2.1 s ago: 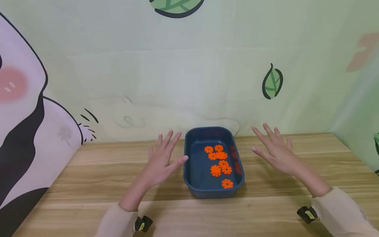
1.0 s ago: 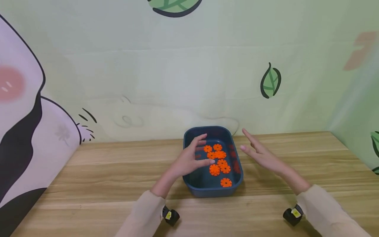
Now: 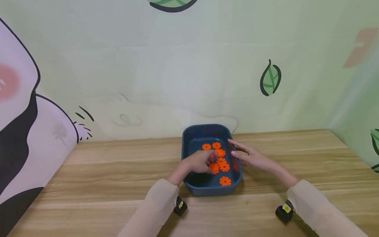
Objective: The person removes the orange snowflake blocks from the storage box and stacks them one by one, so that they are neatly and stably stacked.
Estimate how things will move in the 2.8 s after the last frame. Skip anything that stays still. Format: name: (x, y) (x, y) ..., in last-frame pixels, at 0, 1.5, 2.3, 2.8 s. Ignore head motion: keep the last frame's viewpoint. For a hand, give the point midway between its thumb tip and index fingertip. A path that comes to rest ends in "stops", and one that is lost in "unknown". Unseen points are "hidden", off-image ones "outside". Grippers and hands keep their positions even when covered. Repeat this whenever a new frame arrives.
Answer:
orange snowflake block: (214, 168) (215, 164) (190, 150) (173, 150)
left hand: (212, 161) (213, 162) (191, 148) (175, 148)

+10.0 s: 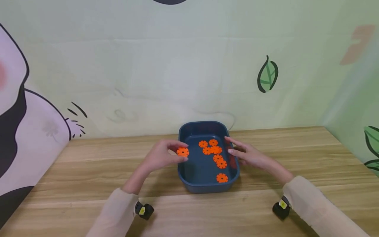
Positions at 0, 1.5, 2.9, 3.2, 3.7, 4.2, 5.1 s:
orange snowflake block: (183, 153) (166, 156) (166, 161) stops
left hand: (186, 150) (170, 153) (169, 158) (170, 155) (177, 150) (196, 156) (220, 168)

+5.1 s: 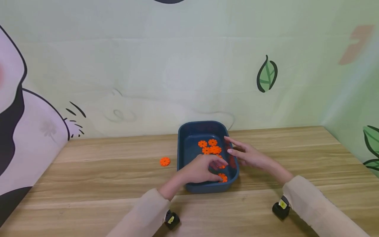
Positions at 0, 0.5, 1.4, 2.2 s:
orange snowflake block: (222, 178) (222, 178) (220, 176) (199, 161)
left hand: (219, 168) (219, 172) (219, 173) (200, 159)

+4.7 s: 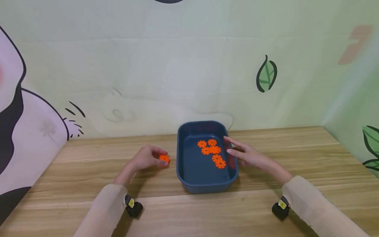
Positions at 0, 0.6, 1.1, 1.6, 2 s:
left hand: (168, 156) (167, 156) (170, 148) (186, 147) (202, 148)

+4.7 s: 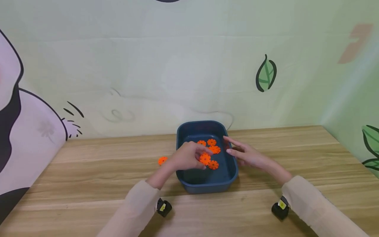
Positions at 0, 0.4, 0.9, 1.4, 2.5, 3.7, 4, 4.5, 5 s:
orange snowflake block: (205, 159) (194, 155) (179, 151) (165, 150) (163, 158) stops
left hand: (206, 158) (196, 153) (183, 148) (170, 147) (167, 155) (169, 149) (175, 147) (189, 148) (208, 153)

